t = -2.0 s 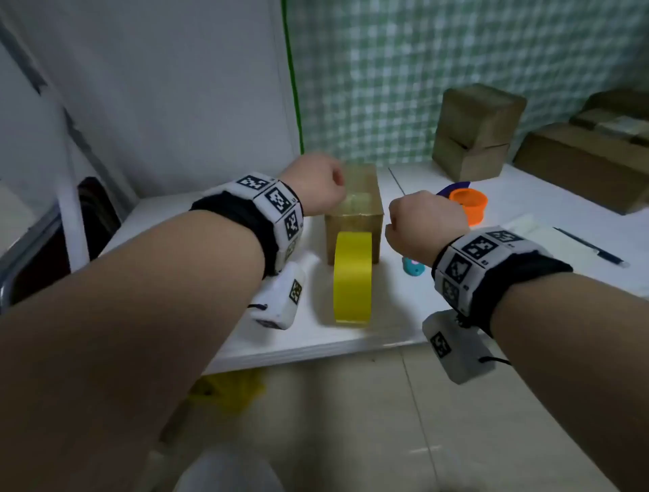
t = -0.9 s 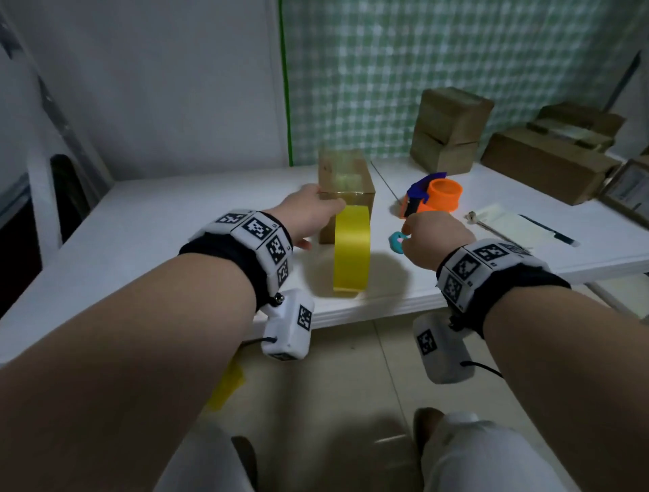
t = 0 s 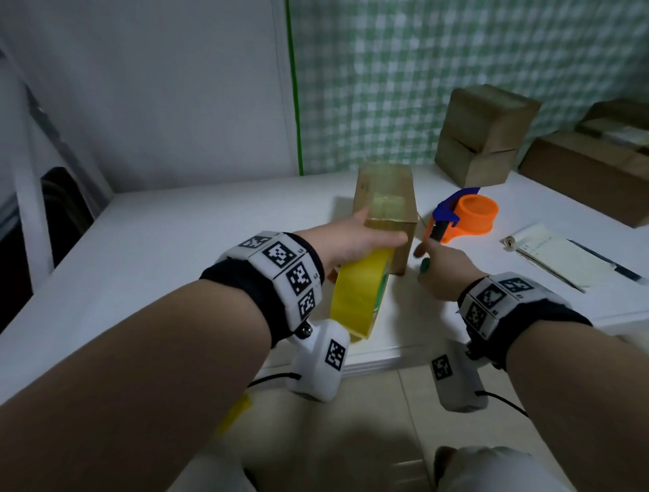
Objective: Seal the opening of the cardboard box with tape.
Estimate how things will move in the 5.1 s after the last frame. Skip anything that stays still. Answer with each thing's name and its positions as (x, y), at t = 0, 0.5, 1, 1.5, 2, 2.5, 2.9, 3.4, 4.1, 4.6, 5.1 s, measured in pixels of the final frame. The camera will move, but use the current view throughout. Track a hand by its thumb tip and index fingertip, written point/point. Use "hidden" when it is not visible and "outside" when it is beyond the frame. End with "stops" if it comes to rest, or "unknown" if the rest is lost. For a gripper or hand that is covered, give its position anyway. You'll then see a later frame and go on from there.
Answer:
small cardboard box: (386, 208) (386, 218) (386, 234) (387, 241) (391, 245) (390, 247) (390, 247) (384, 254) stops
yellow tape roll: (361, 287) (335, 282) (315, 292) (320, 290) (317, 288) (304, 300) (304, 299) (302, 298) (301, 295) (294, 298) (293, 300)
small teal cutter: (425, 265) (418, 252) (415, 208) hidden hidden hidden hidden (386, 194) (353, 218) (342, 228) (335, 237)
left hand: (405, 238)/(370, 212) (351, 272)/(355, 216) (311, 273)/(356, 220) (342, 281)/(335, 233) (351, 276)/(335, 225) (329, 253)/(318, 258) (330, 248)/(319, 253) (314, 246)/(315, 245) stops
right hand: (428, 271)/(416, 253) (411, 261)/(400, 247) (408, 208)/(384, 202) (369, 225)/(378, 235) (352, 225)/(383, 235) (355, 227)/(386, 227) (354, 230)/(382, 226) (380, 201)/(374, 178) (342, 221)/(348, 227) (328, 234)/(335, 228) (328, 239)/(333, 235)

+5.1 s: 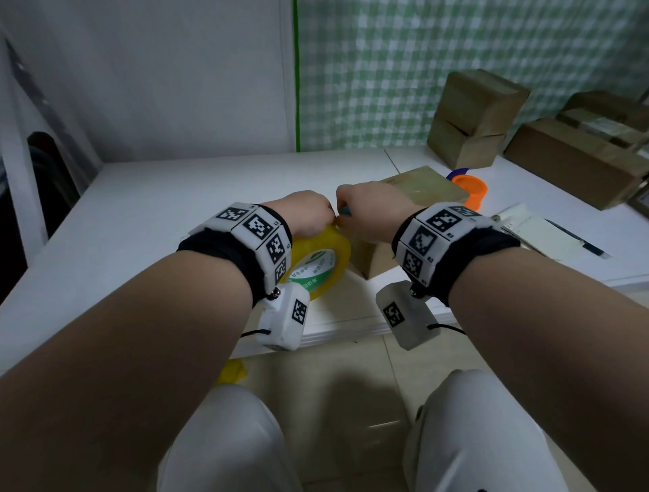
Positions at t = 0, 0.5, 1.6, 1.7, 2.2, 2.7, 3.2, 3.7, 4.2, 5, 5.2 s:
small cardboard box: (402, 222) (402, 222) (402, 221) (404, 220) (399, 214) (383, 211) stops
yellow tape roll: (315, 264) (316, 263) (276, 245) (277, 249) (284, 246) stops
small teal cutter: (345, 210) (349, 215) (406, 200) (408, 200) (420, 194) (420, 196) (421, 198) (422, 200) (414, 207) (419, 217) (418, 216)
left hand: (325, 214)/(325, 217) (327, 215)/(327, 216) (304, 232)/(303, 233) (307, 241)/(307, 240) (363, 234)/(373, 194) (394, 218)/(374, 191) (384, 240)/(375, 192) (401, 226)/(373, 203) (387, 246)/(371, 199) (389, 234)/(374, 201) (383, 244)/(373, 197)
right hand: (339, 211)/(342, 208) (343, 222)/(339, 216) (391, 196)/(398, 198) (391, 199)/(399, 198) (410, 196)/(399, 184) (412, 197)/(392, 191) (412, 198)/(393, 193) (403, 197)/(393, 192) (381, 221)/(391, 193) (385, 237)/(393, 196) (396, 241)/(395, 193)

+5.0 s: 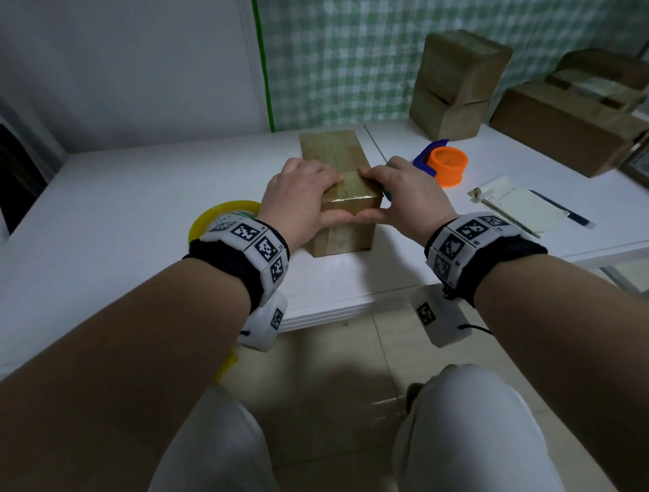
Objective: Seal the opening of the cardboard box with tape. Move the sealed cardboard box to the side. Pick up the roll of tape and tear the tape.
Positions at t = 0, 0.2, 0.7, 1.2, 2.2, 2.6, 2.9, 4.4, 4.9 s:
small cardboard box: (340, 191) (339, 191) (339, 189) (338, 183) (373, 121) (376, 116) (382, 123) stops
yellow tape roll: (229, 229) (229, 229) (229, 229) (229, 229) (229, 229) (229, 229) (233, 232) (334, 268) (333, 262)
small teal cutter: (386, 194) (386, 192) (380, 222) (390, 235) stops
left hand: (355, 214)/(340, 178) (350, 224)/(339, 174) (344, 220)/(333, 169) (312, 221)/(314, 179) (313, 144)/(315, 132) (298, 170)/(288, 162) (283, 247)/(266, 195) (325, 210)/(328, 196) (326, 208)/(325, 197)
right hand: (351, 217)/(361, 173) (363, 220)/(362, 169) (382, 230)/(371, 208) (307, 200)/(354, 162) (365, 123)/(393, 103) (352, 136)/(369, 128) (317, 214)/(321, 218) (333, 207)/(330, 203) (346, 183)/(318, 178)

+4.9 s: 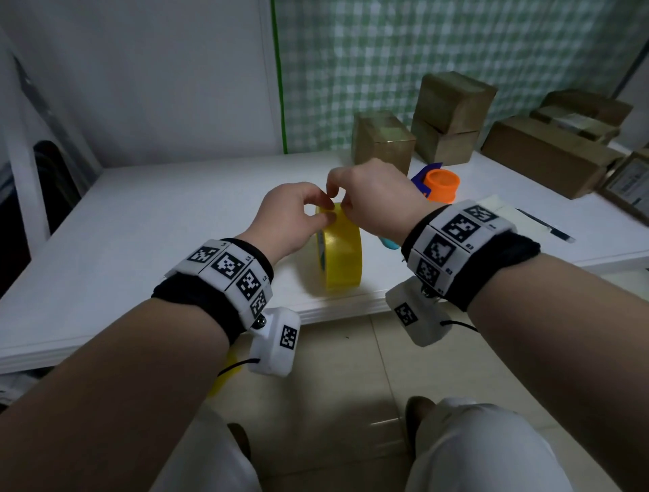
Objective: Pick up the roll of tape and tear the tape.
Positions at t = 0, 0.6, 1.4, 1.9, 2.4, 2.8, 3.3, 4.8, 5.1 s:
left hand: (333, 212)/(333, 204) (330, 206)/(332, 204) (349, 217)/(337, 206) (332, 205)/(334, 205) (335, 200)/(330, 197) (327, 205)/(327, 196) (328, 199)/(321, 203) stops
right hand: (350, 192)/(327, 187) (345, 212)/(334, 199) (335, 217)/(333, 200) (336, 218)/(336, 201) (339, 204)/(341, 204) (358, 218)/(356, 214) (347, 198)/(346, 201) (345, 200)/(339, 200) (338, 200)/(333, 199)

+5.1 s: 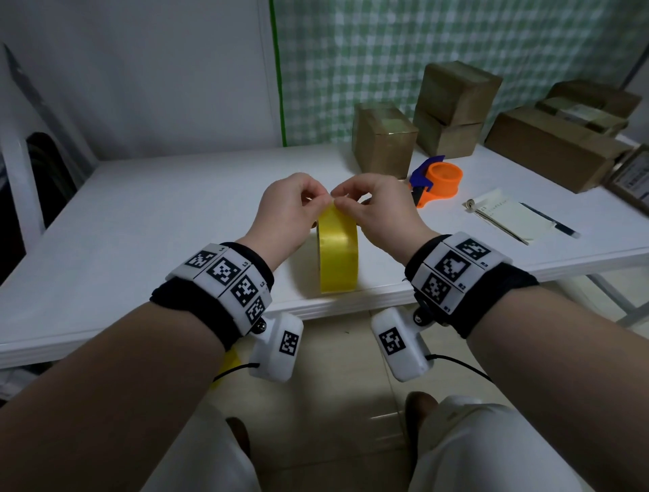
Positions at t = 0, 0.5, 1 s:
left hand: (327, 193)/(327, 196) (331, 188)/(323, 202) (344, 206)/(345, 215)
right hand: (336, 193)/(332, 192) (339, 192)/(348, 203) (352, 194)/(357, 193)

